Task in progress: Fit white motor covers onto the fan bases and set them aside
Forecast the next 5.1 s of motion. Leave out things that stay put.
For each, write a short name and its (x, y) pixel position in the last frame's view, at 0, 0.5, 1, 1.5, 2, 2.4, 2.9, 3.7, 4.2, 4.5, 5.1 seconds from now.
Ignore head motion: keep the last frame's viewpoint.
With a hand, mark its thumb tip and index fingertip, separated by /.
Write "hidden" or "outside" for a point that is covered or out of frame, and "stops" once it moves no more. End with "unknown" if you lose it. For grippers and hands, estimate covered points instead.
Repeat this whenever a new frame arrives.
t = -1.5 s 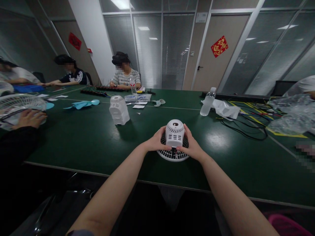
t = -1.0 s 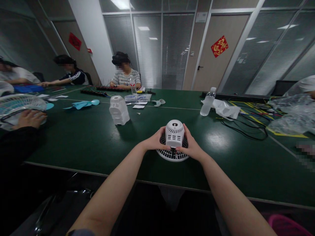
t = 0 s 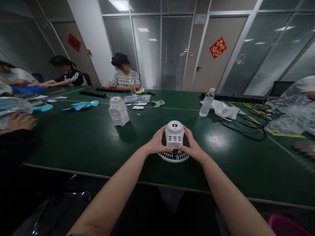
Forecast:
left hand: (172, 149)/(169, 124) (174, 148)/(169, 122) (173, 148)/(169, 123) (173, 149)/(169, 123) (173, 149)/(165, 121) (171, 148)/(165, 122) (171, 148)/(166, 123) (171, 145)/(165, 122) (177, 151)/(164, 134) (180, 154)/(165, 135) (183, 150)/(166, 136)

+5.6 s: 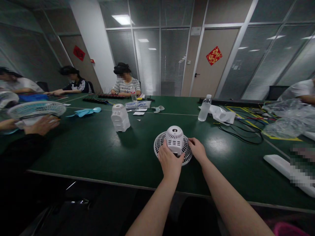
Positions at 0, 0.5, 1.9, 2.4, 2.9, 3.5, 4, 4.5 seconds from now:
white fan grille base with motor: (175, 153) (176, 154) (97, 150) stops
white vented motor cover: (175, 139) (171, 140) (86, 142) (84, 139) (102, 117) (117, 97) (119, 106) (119, 107)
stack of white motor covers: (120, 118) (120, 118) (120, 118) (120, 118) (120, 118) (120, 118) (120, 118) (126, 120)
left hand: (181, 153)/(165, 139) (175, 153)/(160, 139) (93, 151)/(65, 146) (88, 145)/(69, 140) unknown

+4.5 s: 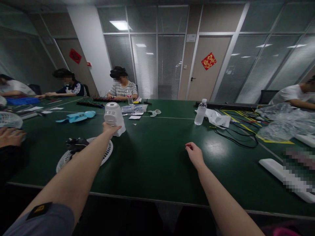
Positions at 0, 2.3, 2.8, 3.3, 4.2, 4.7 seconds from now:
white fan grille base with motor: (80, 149) (80, 149) (87, 156) (106, 155) (137, 154) (170, 156)
white vented motor cover: (113, 112) (174, 109) stops
stack of white motor covers: (120, 125) (173, 123) stops

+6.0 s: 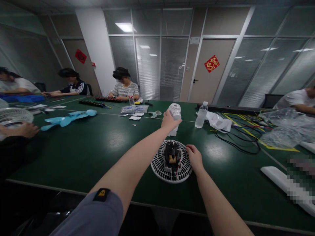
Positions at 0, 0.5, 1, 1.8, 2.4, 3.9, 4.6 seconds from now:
white vented motor cover: (175, 111) (174, 111) (172, 109) (168, 102) (168, 137) (175, 137) (174, 138)
left hand: (181, 120)/(169, 109) (179, 120)/(168, 107) (177, 117)/(167, 106) (171, 109)/(162, 105) (171, 152)/(157, 140) (173, 156)/(170, 137) (174, 152)/(168, 130)
right hand: (187, 147)/(185, 146) (187, 147)/(184, 146) (187, 147)/(184, 147) (186, 147)/(184, 146) (187, 146)/(185, 144) (175, 149)/(183, 134) (175, 150)/(181, 135)

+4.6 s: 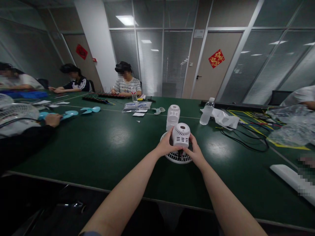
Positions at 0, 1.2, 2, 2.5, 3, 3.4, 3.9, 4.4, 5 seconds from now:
left hand: (182, 148)/(175, 126) (180, 149)/(175, 127) (180, 151)/(175, 127) (180, 149)/(176, 126) (178, 154)/(176, 127) (179, 153)/(176, 127) (177, 150)/(175, 128) (175, 150)/(175, 128) (176, 152)/(173, 129)

